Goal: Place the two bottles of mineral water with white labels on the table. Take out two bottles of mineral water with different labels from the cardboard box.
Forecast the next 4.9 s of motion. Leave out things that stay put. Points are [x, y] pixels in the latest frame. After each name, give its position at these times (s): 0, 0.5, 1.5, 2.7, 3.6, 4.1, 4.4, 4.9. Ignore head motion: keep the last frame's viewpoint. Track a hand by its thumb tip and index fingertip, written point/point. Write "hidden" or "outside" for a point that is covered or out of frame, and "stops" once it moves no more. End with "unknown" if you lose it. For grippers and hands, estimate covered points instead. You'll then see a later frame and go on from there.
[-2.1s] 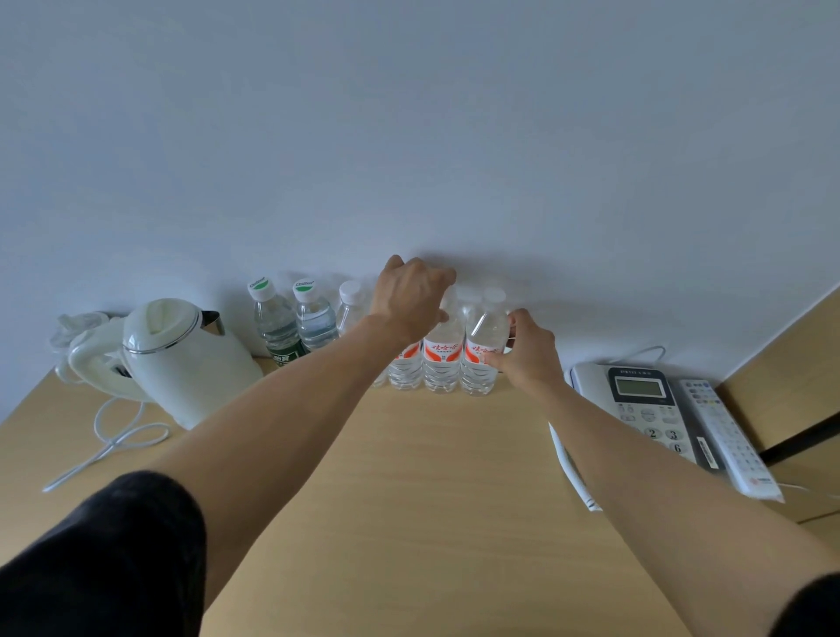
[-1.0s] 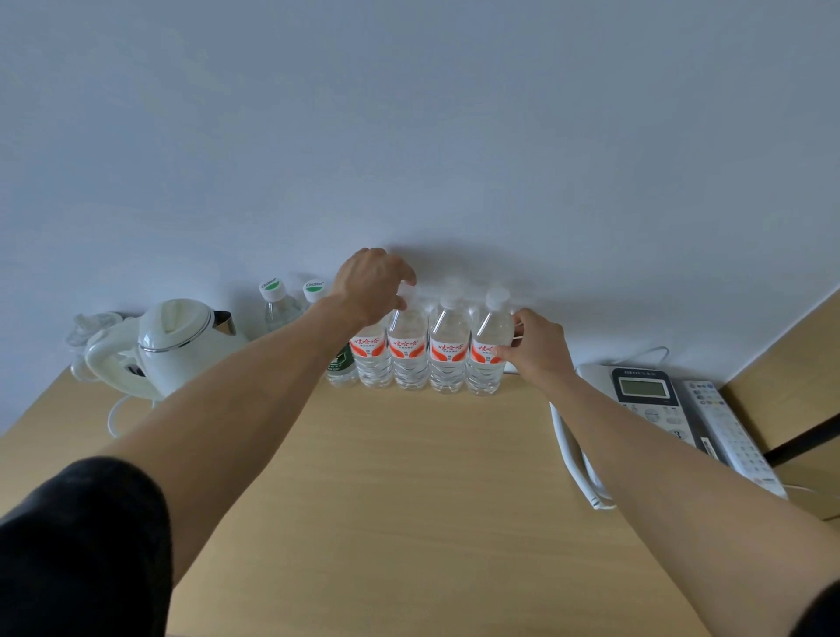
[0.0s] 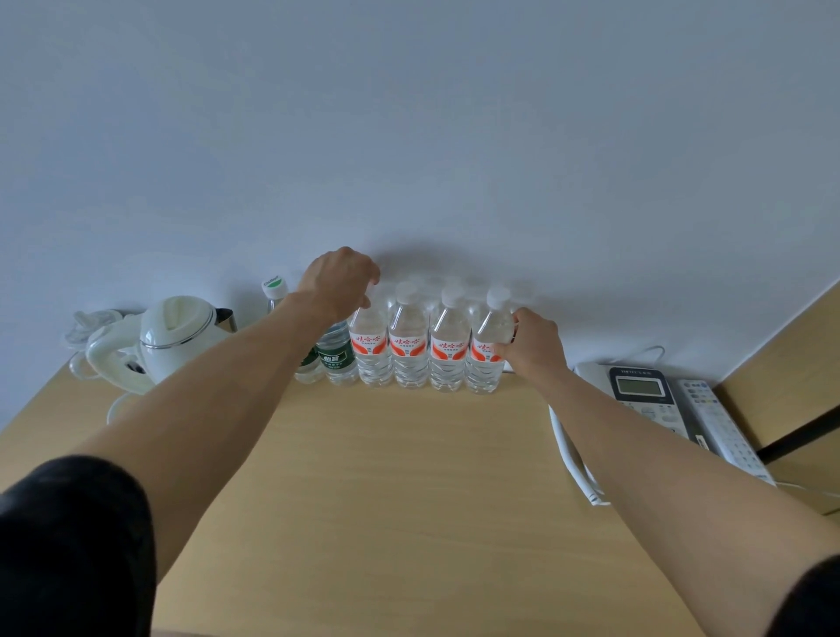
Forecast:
left hand: [366, 298]/[372, 271] [371, 287]/[363, 260] [476, 256]/[473, 239] unknown
right hand: [496, 346]/[510, 323] [506, 338]/[514, 307] [555, 298]/[586, 272] unknown

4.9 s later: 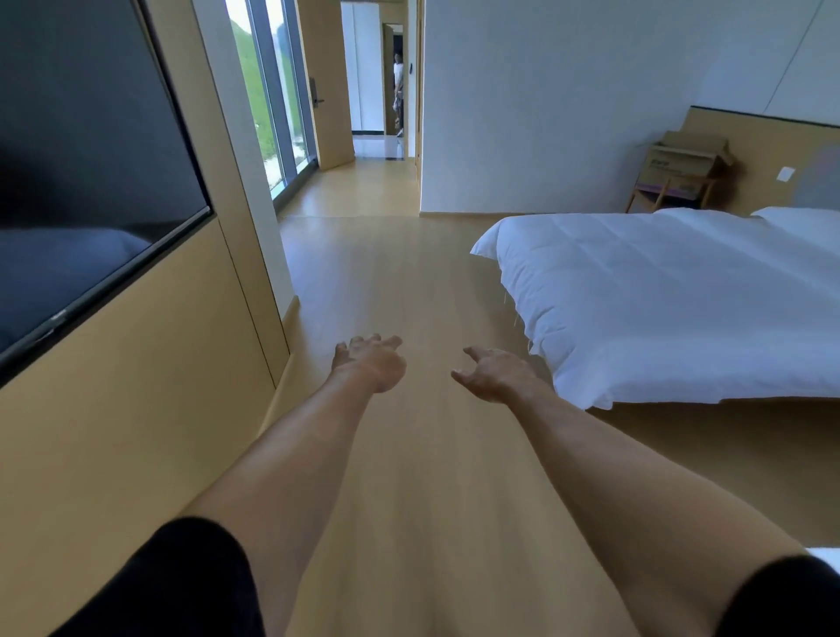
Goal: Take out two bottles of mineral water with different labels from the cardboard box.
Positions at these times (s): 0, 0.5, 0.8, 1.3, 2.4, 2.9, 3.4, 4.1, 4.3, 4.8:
left hand: [396, 354]/[395, 335] [419, 275]/[415, 266] [417, 249]/[415, 244] [404, 219]/[403, 217] [415, 175]/[414, 175] [416, 158]/[416, 158] [421, 154]/[422, 154] [445, 143]/[446, 144] [457, 143]/[460, 144] [480, 138]/[484, 140]
right hand: [454, 368]/[468, 347] [461, 287]/[470, 276] [454, 256]/[463, 248] [429, 223]/[439, 219] [432, 181]/[438, 181] [429, 163]/[436, 163] [433, 159]/[440, 159] [451, 148]/[457, 149] [463, 147]/[471, 148] [484, 142]/[492, 144]

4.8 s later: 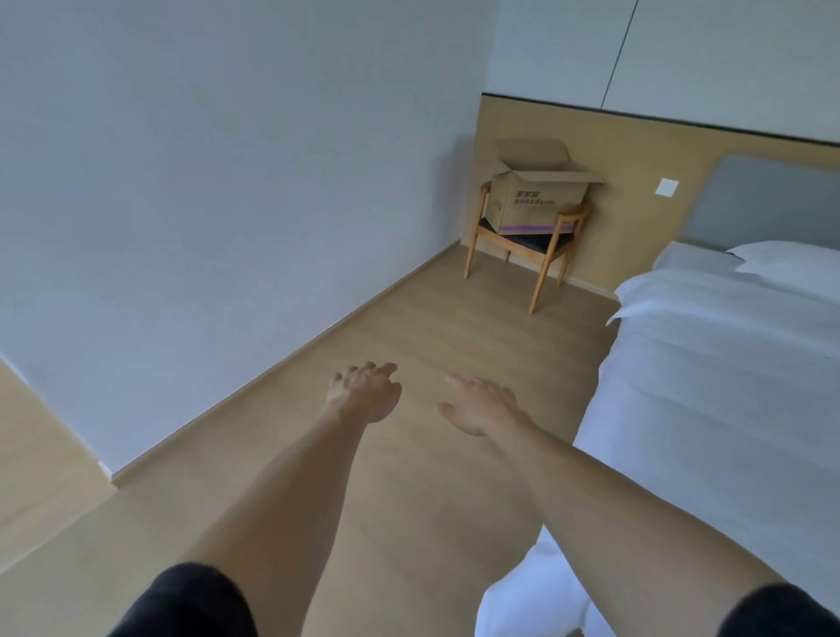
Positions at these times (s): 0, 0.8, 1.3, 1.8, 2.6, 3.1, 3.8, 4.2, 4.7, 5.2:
left hand: [393, 379]/[391, 361] [469, 260]/[470, 255] [502, 227]/[502, 228] [525, 204]/[529, 206] [556, 177]/[556, 177] [578, 162]/[576, 162] [558, 158]/[558, 157] [541, 162]/[538, 162] [546, 179]/[540, 178] [549, 197]/[546, 201]
right hand: [437, 402]/[450, 378] [495, 279]/[505, 273] [529, 238]/[538, 234] [549, 215]/[559, 217] [572, 182]/[577, 184] [593, 162]/[600, 162] [582, 154]/[587, 153] [564, 161]/[566, 159] [558, 183]/[553, 182] [563, 196]/[553, 199]

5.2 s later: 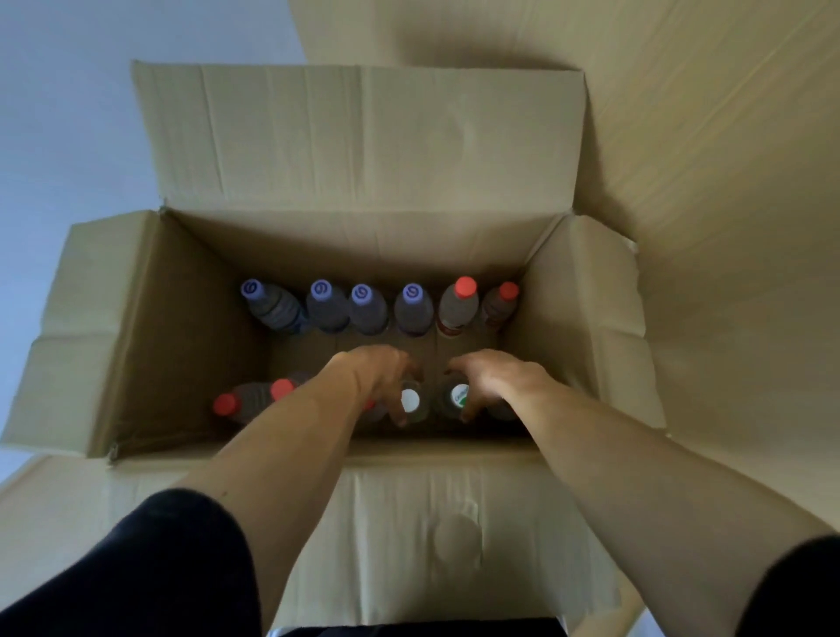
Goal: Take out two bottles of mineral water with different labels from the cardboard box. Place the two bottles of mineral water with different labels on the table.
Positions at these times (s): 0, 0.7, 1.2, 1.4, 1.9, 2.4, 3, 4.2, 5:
water bottle with red and white label: [412, 405] [404, 358] [410, 345] [405, 335] [360, 337] [153, 410] outside hidden hidden
water bottle with green label: [457, 401] [444, 368] [450, 361] [450, 353] [429, 317] [278, 317] outside hidden hidden
left hand: [400, 426]/[418, 377] [408, 385]/[413, 350] [408, 368]/[412, 337] [397, 344]/[405, 317] [355, 277]/[356, 283] [138, 242]/[221, 273] outside unknown
right hand: [462, 421]/[449, 375] [446, 387]/[440, 349] [447, 381]/[445, 340] [446, 365]/[446, 334] [408, 285]/[405, 278] [243, 226]/[238, 269] outside unknown

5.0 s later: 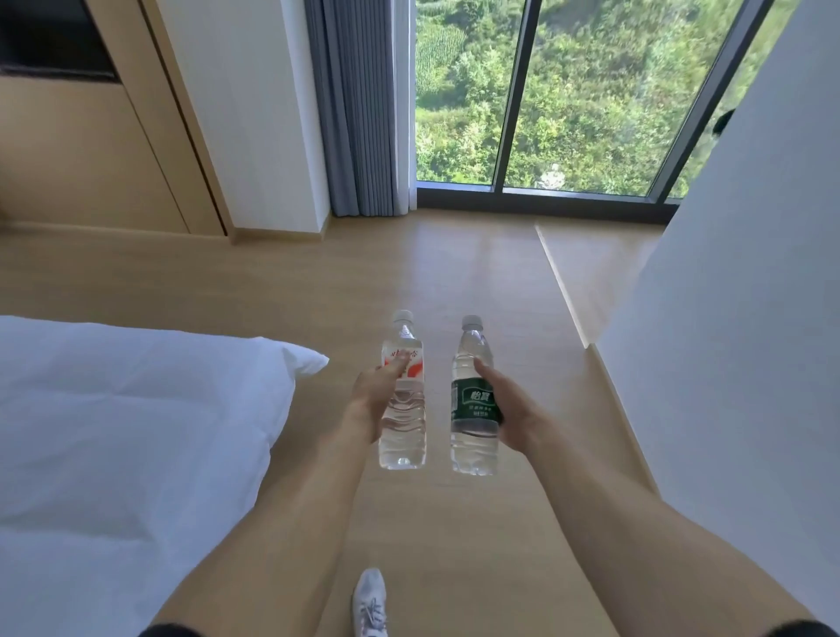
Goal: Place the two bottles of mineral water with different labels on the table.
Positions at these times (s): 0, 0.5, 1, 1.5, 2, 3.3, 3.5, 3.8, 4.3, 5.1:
water bottle with red and white label: [403, 393] [366, 288] [348, 243] [335, 196] [311, 175] [127, 139] [104, 139] [61, 143] outside outside
water bottle with green label: [474, 398] [424, 293] [390, 244] [371, 200] [339, 174] [145, 140] [122, 140] [79, 139] outside outside
left hand: [409, 352]/[410, 371] [374, 255]/[377, 273] [352, 216]/[353, 233] [338, 169]/[337, 190] [309, 154]/[312, 169] [120, 121]/[118, 138] [97, 121]/[94, 139] [50, 127]/[55, 141] outside outside
right hand: [466, 362]/[457, 383] [415, 266]/[411, 286] [380, 220]/[377, 239] [361, 179]/[359, 202] [327, 157]/[329, 176] [132, 126]/[134, 144] [110, 127]/[112, 143] [64, 125]/[67, 141] outside outside

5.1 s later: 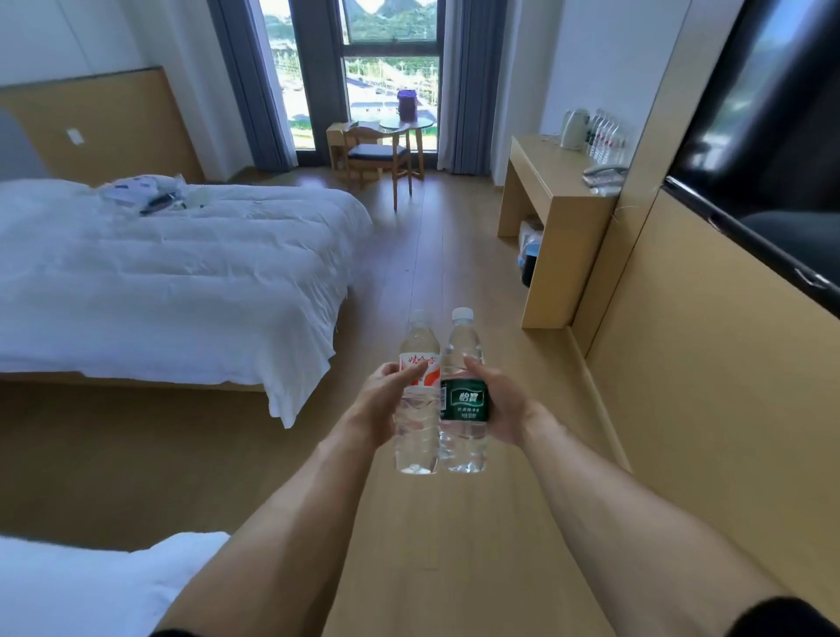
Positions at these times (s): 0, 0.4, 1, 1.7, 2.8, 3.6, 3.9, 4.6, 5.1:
water bottle with red and white label: [417, 395] [423, 318] [414, 234] [423, 180] [435, 148] [458, 129] [474, 126] [521, 122] [553, 124]
water bottle with green label: [463, 394] [456, 315] [438, 231] [442, 179] [449, 147] [470, 130] [486, 127] [527, 122] [558, 127]
left hand: [431, 365]/[421, 372] [431, 294]/[424, 304] [421, 214]/[418, 227] [429, 162]/[425, 176] [440, 136]/[440, 146] [462, 119]/[462, 126] [479, 117]/[479, 124] [528, 113]/[527, 120] [559, 117]/[561, 123]
right hand: [456, 360]/[435, 380] [451, 289]/[436, 309] [435, 210]/[424, 227] [437, 162]/[430, 180] [448, 134]/[442, 147] [468, 118]/[463, 131] [485, 116]/[480, 126] [530, 113]/[526, 122] [560, 116]/[564, 127]

